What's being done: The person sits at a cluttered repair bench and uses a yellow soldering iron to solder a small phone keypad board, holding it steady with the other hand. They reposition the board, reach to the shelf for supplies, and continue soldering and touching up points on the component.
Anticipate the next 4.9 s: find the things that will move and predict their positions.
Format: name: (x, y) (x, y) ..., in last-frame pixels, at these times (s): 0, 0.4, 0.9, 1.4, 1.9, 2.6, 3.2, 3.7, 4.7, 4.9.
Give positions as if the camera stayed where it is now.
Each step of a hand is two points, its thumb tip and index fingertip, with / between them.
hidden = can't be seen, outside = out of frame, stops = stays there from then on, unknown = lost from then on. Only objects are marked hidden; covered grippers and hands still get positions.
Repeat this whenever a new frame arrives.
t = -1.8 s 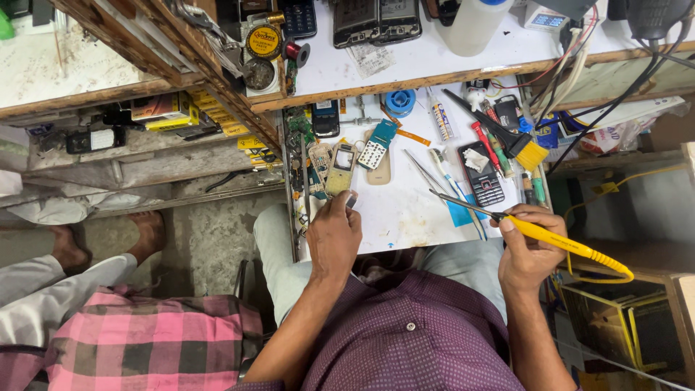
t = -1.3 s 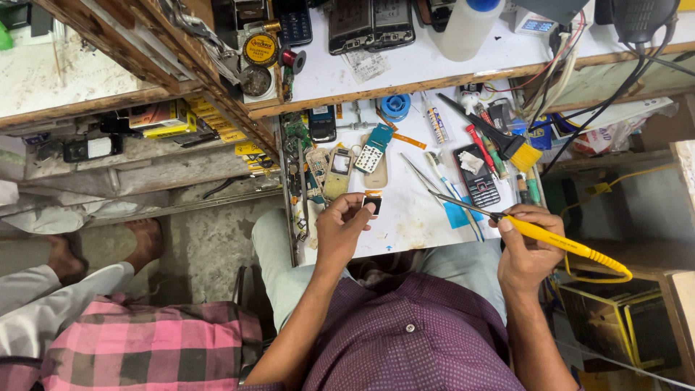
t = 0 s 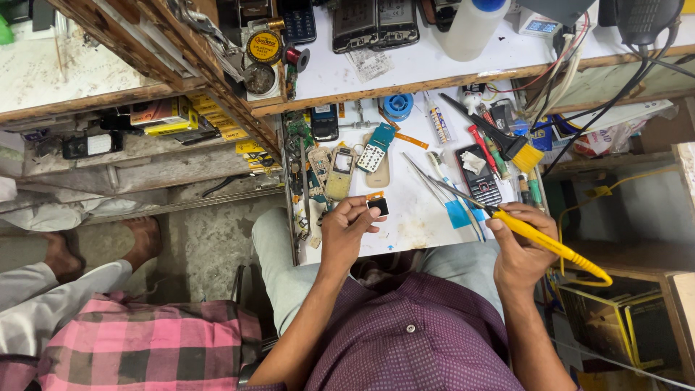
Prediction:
yellow soldering iron: (513, 223) (491, 219) (447, 208) (433, 206) (406, 199) stops
small phone LCD screen with orange flex: (377, 204) (380, 206) (438, 231) (437, 226) (424, 215) (409, 218) (411, 219) (414, 217) (409, 216) (406, 216)
left hand: (376, 209)/(373, 201) (378, 211)/(379, 211) (433, 233)/(437, 232) (434, 229)/(437, 227) (422, 220)/(422, 222) (409, 223)/(412, 218) (412, 225)/(416, 218) (416, 217)/(421, 215) (421, 214)/(411, 215) (407, 222)/(407, 205)
right hand: (492, 218)/(518, 212) (480, 222)/(488, 209) (446, 229)/(453, 206) (422, 237)/(435, 210) (417, 276)/(419, 244) (493, 240)/(500, 246) (526, 200)/(526, 187) (524, 176)/(520, 166) (294, 211)/(274, 208) (290, 210)/(267, 207)

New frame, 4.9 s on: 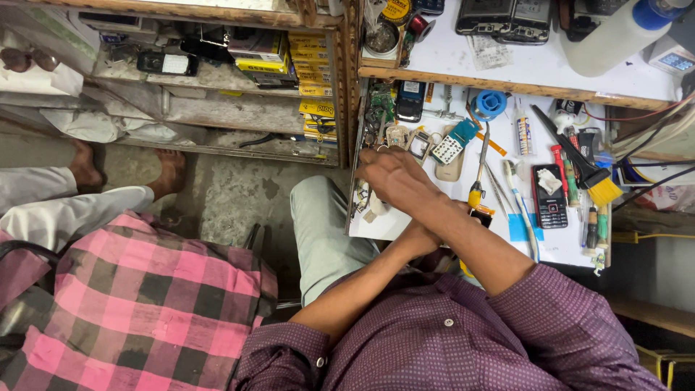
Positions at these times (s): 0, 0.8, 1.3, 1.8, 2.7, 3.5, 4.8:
small phone LCD screen with orange flex: (481, 217) hidden hidden (453, 217) (470, 217) hidden (480, 210)
thin metal blade tool: hidden hidden hidden hidden (423, 29) (419, 26) (510, 213)
left hand: (481, 223)/(485, 207) (478, 217)/(475, 196) (480, 220)/(480, 206) (487, 220)/(492, 211) (491, 218)/(491, 220) (491, 217)/(498, 213) (476, 219)/(472, 218)
right hand: (370, 181)/(350, 171) (365, 184)/(361, 182) (358, 147)/(337, 143) (374, 175)/(349, 167) (419, 16)/outside (422, 4)/outside (519, 221)/(526, 214)

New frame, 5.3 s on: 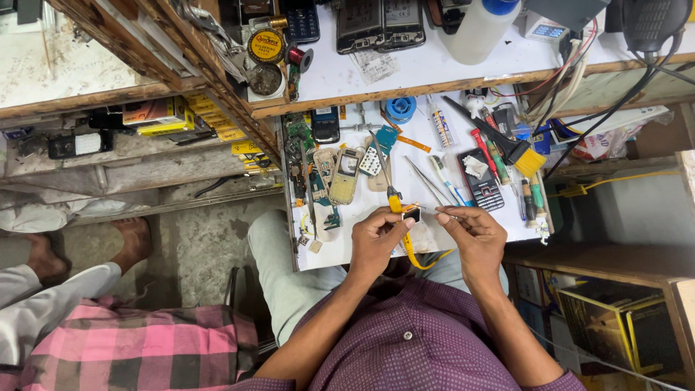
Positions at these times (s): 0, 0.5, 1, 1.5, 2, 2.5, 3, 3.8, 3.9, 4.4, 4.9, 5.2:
left hand: (409, 222)/(408, 222) (410, 222)/(409, 220) (409, 222)/(408, 221) (409, 221)/(406, 219) (409, 219)/(407, 217) (408, 219)/(407, 217) (409, 219)/(407, 207) stops

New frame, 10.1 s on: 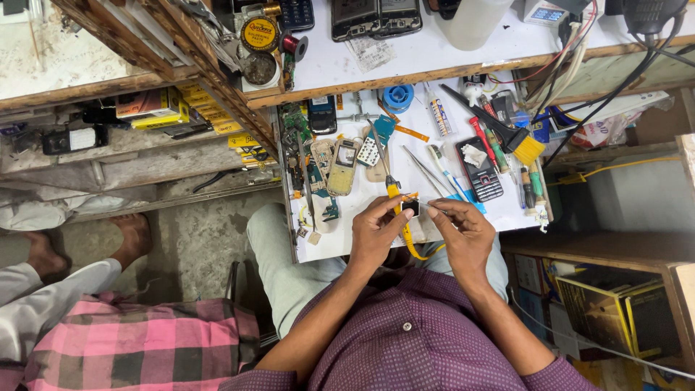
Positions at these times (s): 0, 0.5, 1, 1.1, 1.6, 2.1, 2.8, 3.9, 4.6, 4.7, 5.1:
thin metal blade tool: (428, 205) (431, 204) (421, 223) (420, 225) (403, 251) (395, 259) (403, 253) (398, 268) (396, 272) (396, 270) (428, 209)
left hand: (410, 213)/(406, 197) (408, 215)/(407, 198) (407, 213)/(406, 196) (407, 213)/(406, 194) (404, 208)/(399, 202) (401, 207)/(401, 201) (402, 205)/(405, 206) (402, 206)/(409, 201) (403, 208)/(408, 202) (403, 207)/(408, 202) (396, 203)/(406, 204)
right hand: (433, 213)/(438, 204) (438, 209)/(441, 202) (431, 218)/(417, 209) (428, 221)/(414, 210) (415, 244)/(409, 210) (405, 255)/(407, 204) (417, 238)/(415, 203) (409, 259)/(396, 229) (406, 260)/(398, 223) (407, 259)/(397, 224) (438, 215)/(433, 204)

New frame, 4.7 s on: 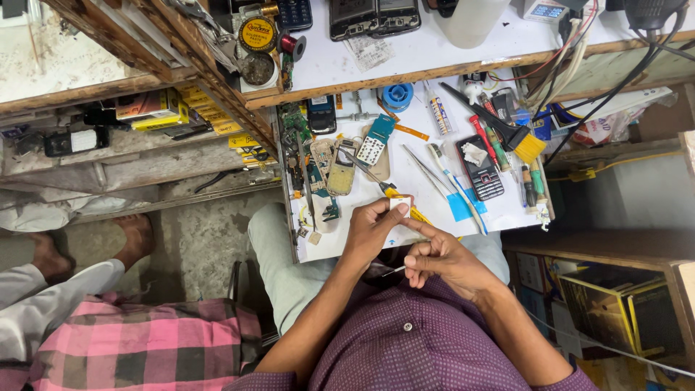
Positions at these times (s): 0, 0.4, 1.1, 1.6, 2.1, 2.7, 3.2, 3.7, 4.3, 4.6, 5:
thin metal blade tool: (397, 269) (429, 208) (424, 198) (424, 199) (420, 200) (415, 198) (437, 182) (306, 65) (274, 56) (259, 52) (277, 44)
left hand: (404, 206)/(409, 201) (398, 201)/(407, 203) (399, 205)/(408, 206) (400, 206)/(406, 210) (401, 206)/(405, 213) (400, 207)/(401, 219) (403, 205)/(404, 214) (404, 196)/(399, 212) (401, 196)/(394, 215) (400, 196)/(394, 215) (401, 198)/(400, 213)
right hand: (409, 259)/(399, 223) (439, 214)/(434, 203) (434, 203)/(431, 193) (432, 207)/(432, 196) (428, 207)/(427, 196) (423, 206)/(422, 196) (444, 190)/(442, 178) (319, 65)/(310, 58) (274, 51)/(255, 45) (262, 43)/(253, 38) (289, 41)/(283, 34)

